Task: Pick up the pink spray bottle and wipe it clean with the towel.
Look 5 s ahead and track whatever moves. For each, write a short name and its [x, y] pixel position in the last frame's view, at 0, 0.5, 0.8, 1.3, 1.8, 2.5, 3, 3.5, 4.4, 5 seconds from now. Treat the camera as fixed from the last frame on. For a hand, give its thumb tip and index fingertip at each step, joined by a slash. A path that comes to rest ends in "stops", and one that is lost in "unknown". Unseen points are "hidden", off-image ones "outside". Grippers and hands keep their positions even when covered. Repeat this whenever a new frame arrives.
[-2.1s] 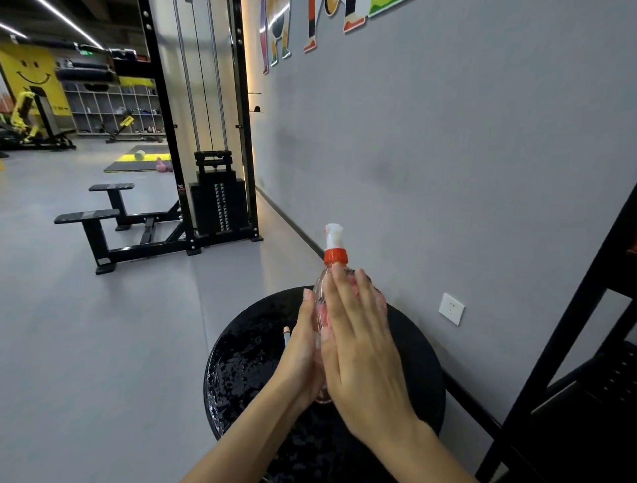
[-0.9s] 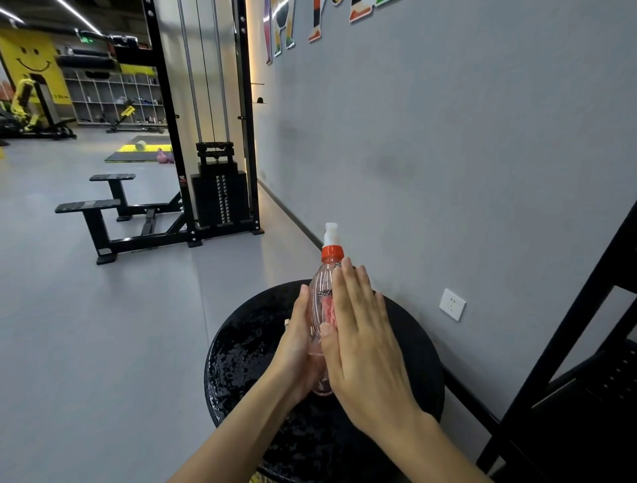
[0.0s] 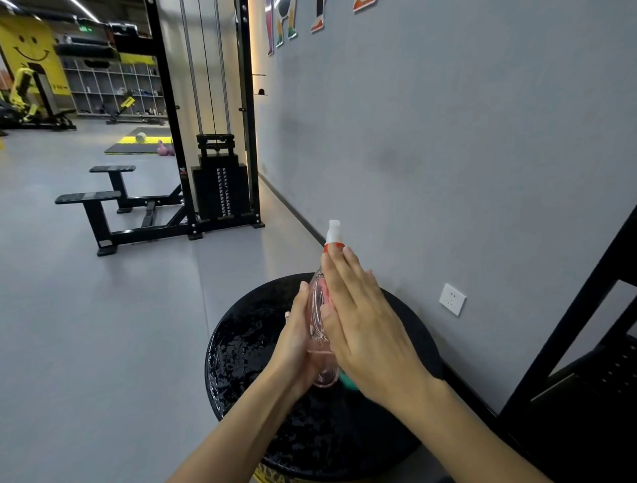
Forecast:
pink spray bottle with red and white trigger: [317, 304] [320, 311] [316, 313] [314, 310] [311, 308] [309, 309] [313, 305] [323, 313] [316, 319] [318, 313]
pink towel: [325, 294] [325, 289] [323, 303] [324, 314] [320, 314] [318, 323] [326, 328] [333, 305] [322, 323] [326, 321]
right hand: [327, 299]/[325, 251] [327, 293]/[322, 250] [327, 306]/[320, 261] [325, 319]/[317, 270] [321, 315]/[315, 264] [318, 320]/[310, 271] [327, 305]/[323, 257] [331, 278]/[327, 240] [324, 319]/[313, 272] [318, 312]/[321, 262]

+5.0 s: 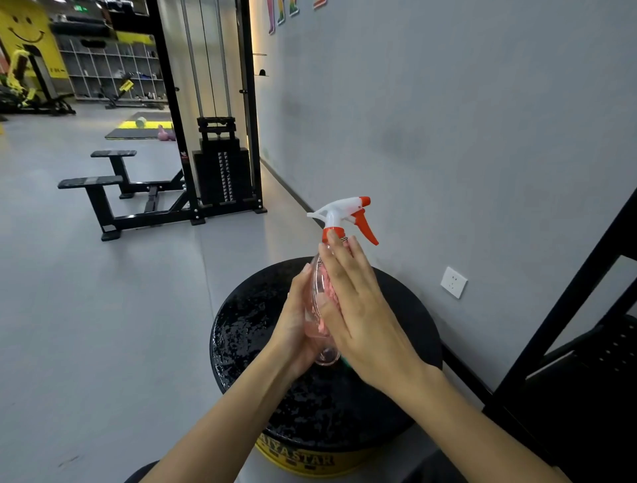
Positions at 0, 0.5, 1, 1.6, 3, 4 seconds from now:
pink spray bottle with red and white trigger: [320, 289] [336, 292] [335, 297] [335, 304] [342, 300] [344, 301]
pink towel: [327, 294] [365, 209] [358, 208] [363, 218] [372, 199] [355, 205]
left hand: [315, 264]/[348, 272] [314, 265]/[351, 278] [313, 264]/[351, 279] [312, 267]/[354, 283] [315, 273]/[363, 288] [351, 297]/[377, 292]
right hand: [320, 285]/[323, 236] [354, 222]/[352, 189] [315, 238]/[311, 200] [315, 248]/[305, 204] [340, 217]/[339, 177] [320, 231]/[306, 195]

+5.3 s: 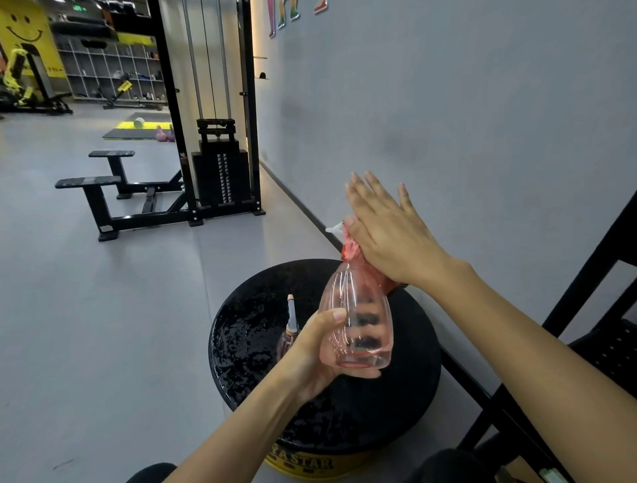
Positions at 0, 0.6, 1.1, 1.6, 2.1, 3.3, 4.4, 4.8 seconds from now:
pink spray bottle with red and white trigger: [354, 309] [349, 306] [324, 290] [330, 283] [332, 285] [325, 288] [321, 291] [328, 308]
pink towel: [356, 251] [367, 213] [341, 287] [351, 288] [350, 288] [341, 301] [329, 312] [330, 289]
left hand: [361, 313]/[386, 305] [356, 306]/[379, 297] [331, 301]/[357, 282] [342, 286]/[358, 275] [330, 275]/[358, 278] [316, 276]/[354, 284] [311, 277]/[350, 285] [320, 282]/[356, 286]
right hand: [349, 214]/[349, 179] [334, 234]/[328, 197] [330, 268]/[322, 224] [340, 268]/[346, 225] [347, 269]/[355, 222] [331, 298]/[340, 246] [327, 305]/[340, 250] [337, 272]/[345, 227]

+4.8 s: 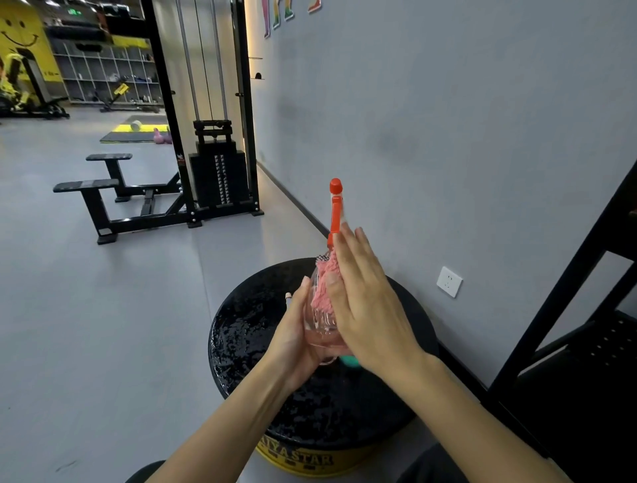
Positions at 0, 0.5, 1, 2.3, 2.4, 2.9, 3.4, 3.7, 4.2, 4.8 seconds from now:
pink spray bottle with red and white trigger: [322, 304] [324, 310] [321, 313] [319, 311] [311, 310] [321, 320] [321, 322] [321, 315] [321, 313] [331, 305]
pink towel: [323, 284] [324, 284] [320, 294] [319, 284] [314, 298] [319, 292] [318, 292] [328, 291] [328, 279] [394, 222]
left hand: [313, 278]/[350, 281] [314, 281]/[352, 286] [312, 281]/[350, 287] [304, 280]/[340, 282] [299, 277]/[339, 282] [309, 283]/[344, 286] [310, 285]/[347, 290] [306, 277]/[342, 288] [313, 280]/[351, 294] [299, 282]/[341, 293]
right hand: [330, 267]/[337, 224] [330, 267]/[334, 223] [326, 274]/[330, 231] [324, 265]/[327, 225] [319, 281]/[321, 237] [321, 277]/[327, 231] [321, 279]/[329, 232] [318, 287]/[327, 257] [321, 282]/[333, 235] [424, 183]/[399, 175]

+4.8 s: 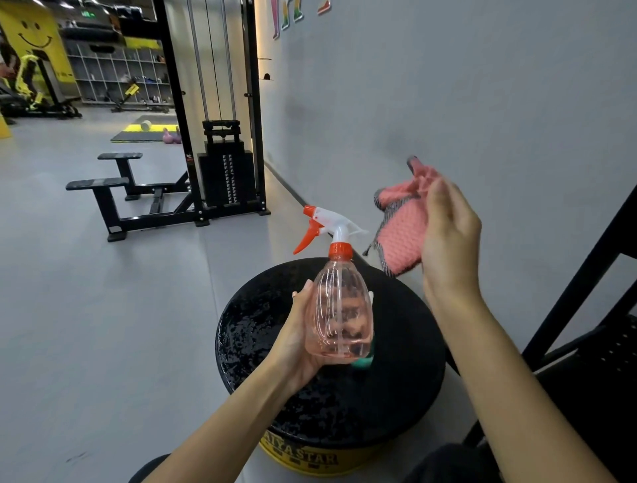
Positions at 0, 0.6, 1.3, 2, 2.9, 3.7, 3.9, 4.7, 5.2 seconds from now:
pink spray bottle with red and white trigger: [339, 304] [346, 313] [344, 320] [350, 321] [353, 320] [348, 318] [360, 324] [352, 333] [356, 335]
pink towel: [404, 221] [331, 225] [335, 235] [333, 235] [332, 239] [343, 241] [340, 245] [344, 243] [346, 245]
left hand: [308, 281]/[350, 291] [322, 282]/[360, 295] [321, 283]/[360, 291] [323, 291]/[363, 304] [358, 318]/[373, 303] [354, 318]/[372, 304] [368, 320]/[376, 305] [361, 320]/[368, 306] [364, 321]/[373, 301]
right hand: [434, 183]/[409, 174] [314, 243]/[308, 214] [327, 253]/[316, 211] [328, 240]/[330, 198] [334, 237]/[336, 200] [336, 252]/[334, 212] [344, 237]/[344, 204] [316, 261]/[305, 228] [321, 264]/[310, 227]

